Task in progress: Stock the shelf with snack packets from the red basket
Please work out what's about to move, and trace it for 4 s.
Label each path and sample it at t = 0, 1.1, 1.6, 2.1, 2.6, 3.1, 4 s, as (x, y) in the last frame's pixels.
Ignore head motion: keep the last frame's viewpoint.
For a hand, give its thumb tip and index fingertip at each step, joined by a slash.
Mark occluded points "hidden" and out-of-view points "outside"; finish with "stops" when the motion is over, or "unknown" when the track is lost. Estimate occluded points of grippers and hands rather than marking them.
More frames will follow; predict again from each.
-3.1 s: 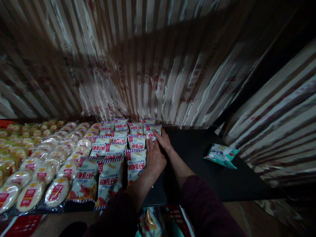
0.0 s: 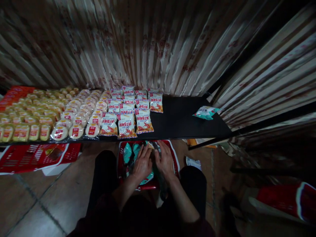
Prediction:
left hand: (149, 160)/(153, 148) (145, 173)/(147, 166) (146, 156)/(147, 155) (142, 147)/(140, 142) (144, 155)/(141, 155) (148, 160)/(145, 155) (146, 153)/(146, 151)
right hand: (156, 150)/(156, 140) (152, 162)/(154, 150) (155, 155)/(153, 148) unknown

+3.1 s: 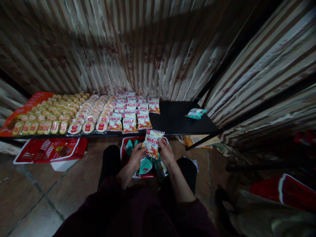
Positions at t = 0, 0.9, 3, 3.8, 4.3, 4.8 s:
white and orange snack packet with striped edges: (153, 144) (149, 141) (157, 133) (153, 139) (152, 140) (156, 136)
left hand: (148, 146)/(145, 145) (146, 141)/(147, 140) (157, 138)/(155, 132) (154, 142)/(153, 137) stops
right hand: (158, 139)/(156, 138) (153, 142)/(151, 138) (159, 142)/(162, 134) (162, 143)/(159, 137) (161, 144)/(158, 137) (160, 142)/(160, 135)

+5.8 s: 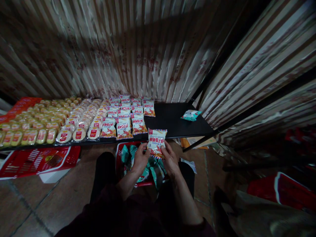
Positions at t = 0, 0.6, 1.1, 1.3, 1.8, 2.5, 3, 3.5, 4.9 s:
white and orange snack packet with striped edges: (156, 143) (159, 130) (156, 119) (155, 115) (152, 114) (152, 113) (152, 113) (152, 113) (151, 116)
left hand: (151, 149)/(149, 144) (154, 138)/(153, 133) (154, 129)/(152, 121) (153, 125)/(151, 118) (154, 125)/(150, 117) (155, 127)/(153, 118) (153, 126)/(152, 118) (153, 127)/(152, 118) (151, 149)/(151, 140)
right hand: (162, 146)/(162, 139) (162, 134)/(165, 128) (159, 121)/(161, 117) (157, 118)/(159, 114) (155, 116)/(158, 112) (154, 117)/(157, 112) (153, 117)/(157, 112) (153, 117)/(156, 112) (152, 139)/(155, 132)

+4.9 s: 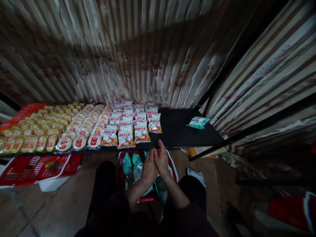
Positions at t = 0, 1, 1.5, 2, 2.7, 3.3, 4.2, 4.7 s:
white and orange snack packet with striped edges: hidden (129, 185) (131, 182) (142, 176) (149, 176) (150, 173) (148, 159) (146, 161)
left hand: (154, 162)/(153, 151) (128, 187)/(129, 176) (129, 172)/(131, 168) (137, 167)/(137, 160) (145, 179)/(143, 175) (142, 176)/(140, 174) (146, 169)/(143, 164) (147, 162)/(144, 156)
right hand: (155, 150)/(158, 141) (129, 186)/(127, 180) (134, 174)/(132, 168) (146, 167)/(145, 163) (156, 162)/(157, 162) (161, 158)/(158, 157) (152, 168)/(152, 159) (152, 169)/(150, 161)

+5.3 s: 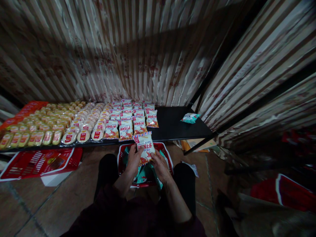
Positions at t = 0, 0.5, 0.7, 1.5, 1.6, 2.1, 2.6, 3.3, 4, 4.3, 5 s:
white and orange snack packet with striped edges: (145, 147) (147, 147) (151, 145) (152, 142) (151, 142) (146, 143) (147, 143) (160, 142) (158, 142) (159, 138) (158, 124)
left hand: (144, 145)/(142, 145) (147, 145)/(143, 144) (145, 146)/(139, 142) (151, 151)/(148, 144) (151, 149)/(147, 143) (150, 147)/(147, 141) (150, 148)/(147, 142) (155, 151)/(151, 147) (157, 140)/(156, 141) (156, 137)/(156, 138) (158, 135)/(155, 128)
right hand: (151, 153)/(149, 149) (151, 152)/(150, 148) (154, 151)/(153, 146) (153, 151)/(156, 143) (153, 152)/(155, 143) (155, 155)/(151, 146) (152, 153)/(152, 145) (163, 147)/(162, 144) (162, 147)/(159, 143) (163, 142)/(161, 139) (161, 127)/(161, 124)

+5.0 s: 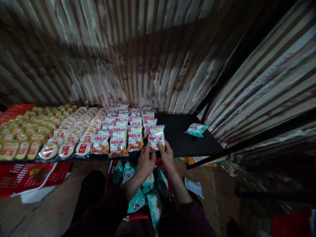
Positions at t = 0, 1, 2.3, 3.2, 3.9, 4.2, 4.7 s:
left hand: (155, 154)/(152, 143) (151, 156)/(152, 144) (151, 155)/(157, 144) (148, 152)/(153, 143) (145, 152)/(146, 142) (146, 153)/(147, 141) (151, 154)/(154, 144)
right hand: (160, 143)/(159, 138) (158, 140)/(163, 134) (158, 136)/(161, 133) (157, 136)/(158, 133) (156, 136)/(159, 133) (156, 136)/(162, 132) (156, 137)/(158, 133)

